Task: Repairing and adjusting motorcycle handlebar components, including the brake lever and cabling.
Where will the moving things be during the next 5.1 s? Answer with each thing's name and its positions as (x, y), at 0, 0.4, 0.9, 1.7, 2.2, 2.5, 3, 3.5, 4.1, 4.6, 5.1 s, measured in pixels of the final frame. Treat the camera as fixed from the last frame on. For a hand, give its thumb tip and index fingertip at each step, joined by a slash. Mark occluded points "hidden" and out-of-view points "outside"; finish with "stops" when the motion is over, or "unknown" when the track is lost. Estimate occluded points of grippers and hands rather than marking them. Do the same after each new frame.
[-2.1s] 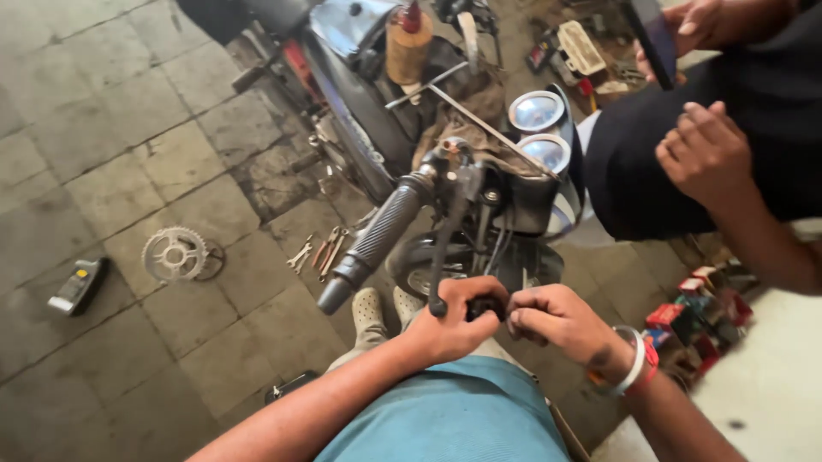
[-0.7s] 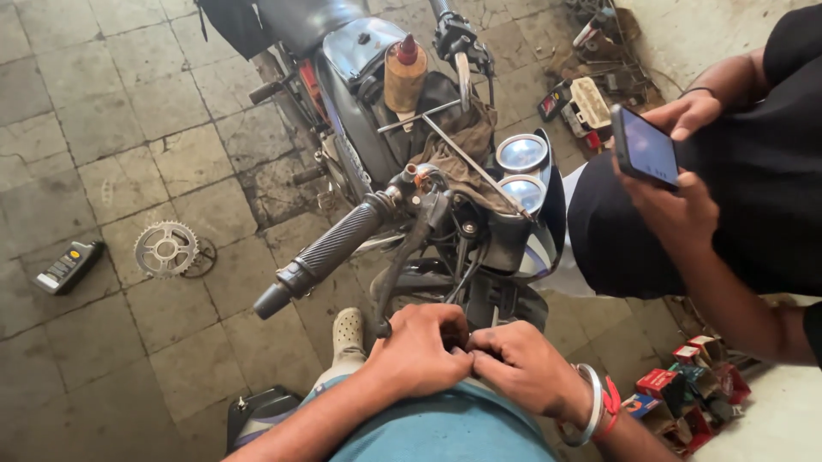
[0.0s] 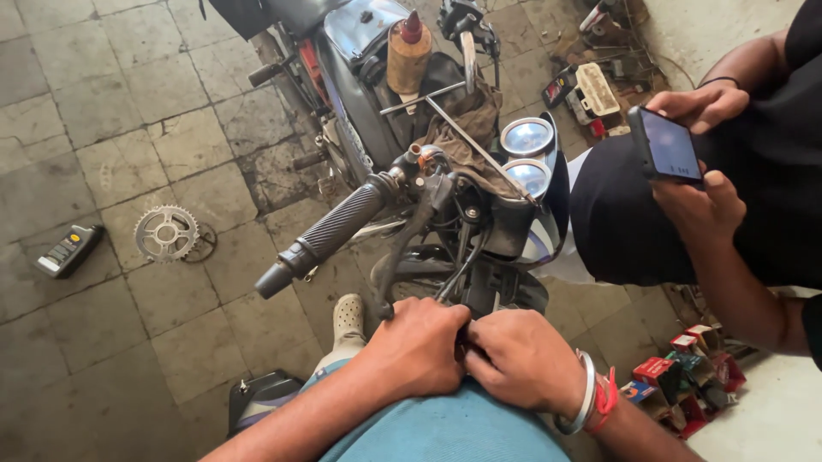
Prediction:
yellow oil bottle with red nozzle: (407, 56) (407, 56) (407, 56) (407, 56) (407, 56) (407, 56) (407, 56) (407, 64) (498, 126) (509, 319) (499, 310)
black handlebar switch housing with cables: (462, 341) (461, 335) (448, 331) (439, 328) (434, 326) (421, 323) (424, 323) (432, 321) (434, 303) stops
left hand: (456, 353)/(454, 336) (454, 347)/(449, 333) (454, 342)/(454, 331) (453, 346)/(451, 316) (441, 337)/(442, 316) (436, 336)/(432, 319) (453, 344)/(440, 321) (455, 343)/(445, 315) (461, 317)/(447, 296) (457, 309)/(442, 287) (453, 312)/(440, 288)
right hand: (468, 359)/(481, 352) (468, 349)/(481, 343) (464, 343)/(475, 338) (462, 328)/(475, 327) (443, 337)/(458, 340) (439, 325)/(447, 330) (449, 107)/(456, 95) (388, 79)/(420, 44) (480, 155)/(552, 83) (501, 342)/(509, 276) (497, 331)/(498, 268)

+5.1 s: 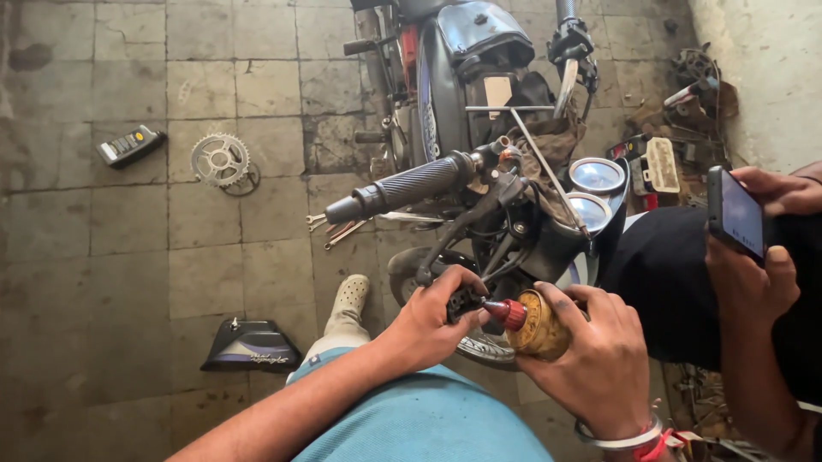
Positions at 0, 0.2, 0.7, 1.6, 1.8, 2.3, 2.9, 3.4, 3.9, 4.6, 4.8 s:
yellow oil bottle with red nozzle: (537, 325) (539, 324) (543, 326) (545, 323) (545, 322) (546, 327) (547, 328) (545, 326) (544, 325) (550, 331) (554, 336)
left hand: (484, 316)/(479, 288) (483, 315)/(479, 289) (480, 315)/(484, 295) (476, 279)/(483, 297) (477, 280)/(484, 297) (480, 282)/(486, 300) stops
right hand: (522, 349)/(545, 286) (522, 347)/(543, 286) (530, 347)/(545, 284) (531, 344)/(548, 282) (529, 346)/(549, 281) (531, 346)/(551, 285) (532, 349)/(553, 286) (532, 348)/(555, 286) (531, 346)/(553, 286) (531, 348)/(561, 293) (531, 356)/(566, 298)

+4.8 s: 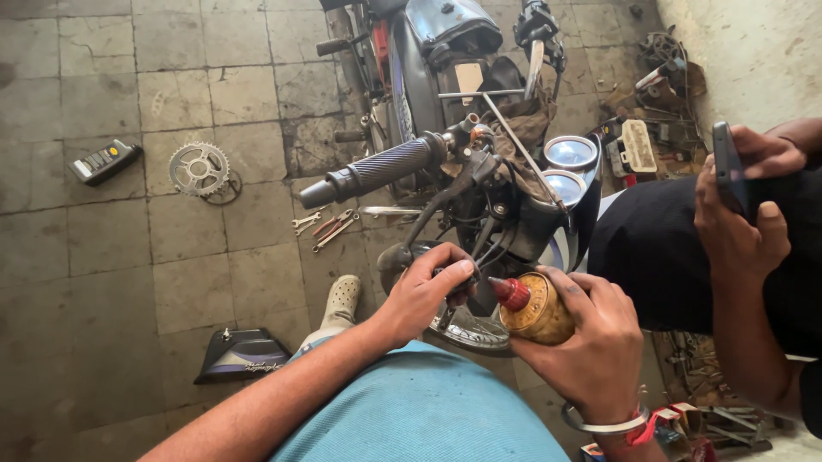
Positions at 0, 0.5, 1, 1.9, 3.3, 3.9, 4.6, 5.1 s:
yellow oil bottle with red nozzle: (536, 308) (542, 309) (544, 313) (549, 319) (489, 54) stops
black handlebar switch housing with cables: (459, 287) (456, 284) (456, 282) (462, 290) (427, 292) (435, 316) (445, 331) (454, 339)
left hand: (467, 264)/(471, 274) (466, 269)/(472, 272) (461, 270)/(465, 274) (465, 301)/(464, 282) (414, 316)/(419, 292) (419, 329)/(424, 307) (423, 329)/(425, 320) (448, 330)/(439, 320)
right hand: (517, 331)/(545, 271) (519, 330)/(554, 273) (520, 333)/(556, 274) (514, 331)/(557, 283) (499, 65)/(535, 41) (417, 343)/(424, 294) (427, 359)/(435, 312) (429, 358)/(438, 316)

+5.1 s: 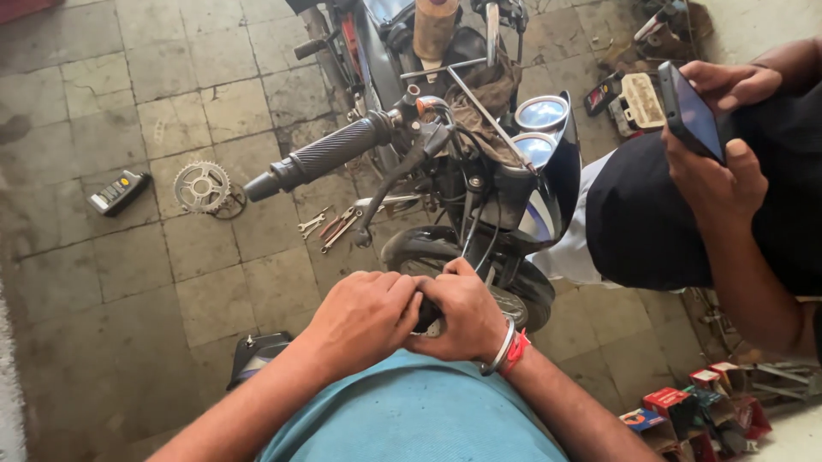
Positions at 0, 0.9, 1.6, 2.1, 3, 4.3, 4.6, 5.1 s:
left hand: (416, 303)/(407, 294) (411, 302)/(403, 313) (402, 302)/(393, 324) (402, 302)/(393, 325) (396, 313)/(382, 313) (404, 308)/(387, 316) (400, 305)/(389, 318) (411, 299)/(398, 310)
right hand: (404, 333)/(407, 291) (405, 329)/(414, 304) (407, 332)/(415, 305) (402, 328)/(410, 298) (397, 321)/(409, 289) (400, 317)/(410, 288) stops

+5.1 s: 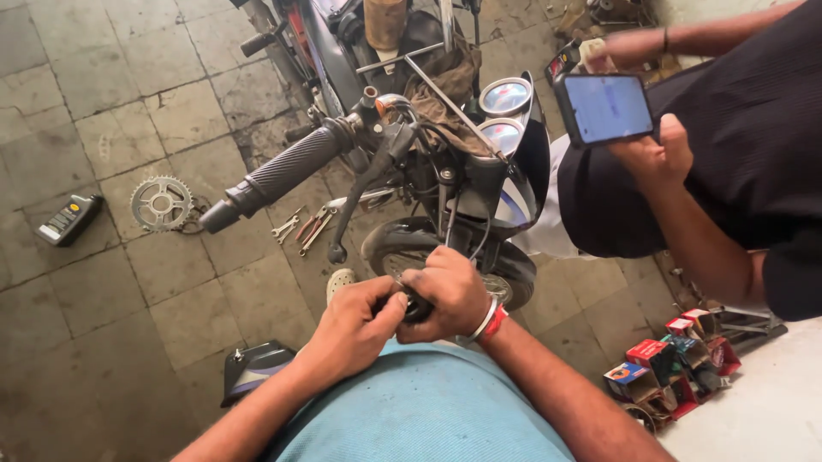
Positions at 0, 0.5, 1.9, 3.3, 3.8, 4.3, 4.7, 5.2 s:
yellow oil bottle with red nozzle: (384, 19) (384, 19) (384, 19) (388, 25) (429, 42) (465, 287) (468, 292) (461, 288)
black handlebar switch housing with cables: (414, 304) (428, 284) (439, 285) (388, 292) (377, 270) (394, 276) stops
left hand: (402, 299)/(390, 311) (416, 301)/(401, 305) (431, 303)/(420, 285) (397, 311)/(388, 277) (397, 290)/(383, 256) (408, 288)/(393, 262) stops
right hand: (398, 317)/(406, 279) (407, 297)/(427, 265) (418, 293)/(445, 273) (370, 39)/outside (440, 51)/outside (466, 319)/(475, 255) (471, 312)/(478, 253) (478, 315)/(473, 247)

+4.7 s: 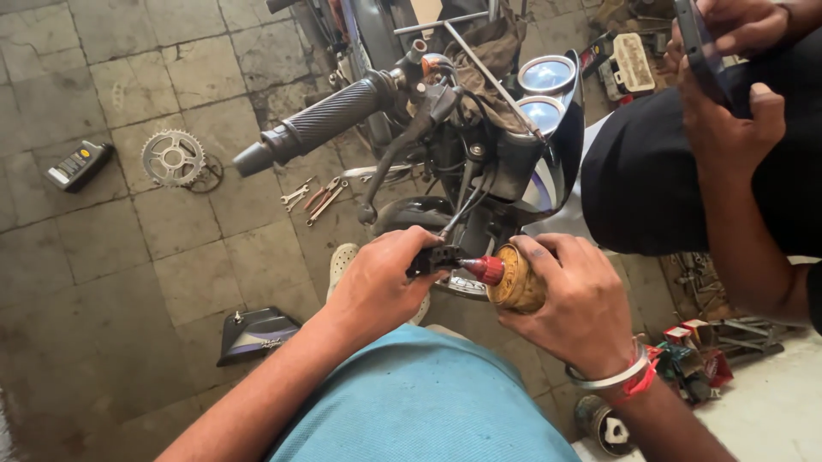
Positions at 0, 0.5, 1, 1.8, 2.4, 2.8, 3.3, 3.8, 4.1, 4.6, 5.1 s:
yellow oil bottle with red nozzle: (516, 277) (513, 272) (510, 270) (509, 267) (510, 267) (513, 267) (541, 54) outside outside outside outside
left hand: (443, 274)/(435, 245) (439, 271)/(433, 245) (439, 268)/(434, 242) (438, 265)/(433, 238) (439, 267)/(434, 238) (439, 267)/(434, 238) (436, 273)/(429, 243) (433, 271)/(423, 242) (428, 268)/(419, 233) (440, 272)/(433, 234) (435, 285)/(429, 257)
right hand: (502, 301)/(518, 240) (510, 304)/(516, 234) (516, 304)/(515, 228) (516, 294)/(514, 226) (516, 297)/(516, 228) (516, 300)/(516, 230) (508, 87)/(567, 27) outside (409, 9)/outside (461, 235)/(468, 236) (450, 293)/(465, 286)

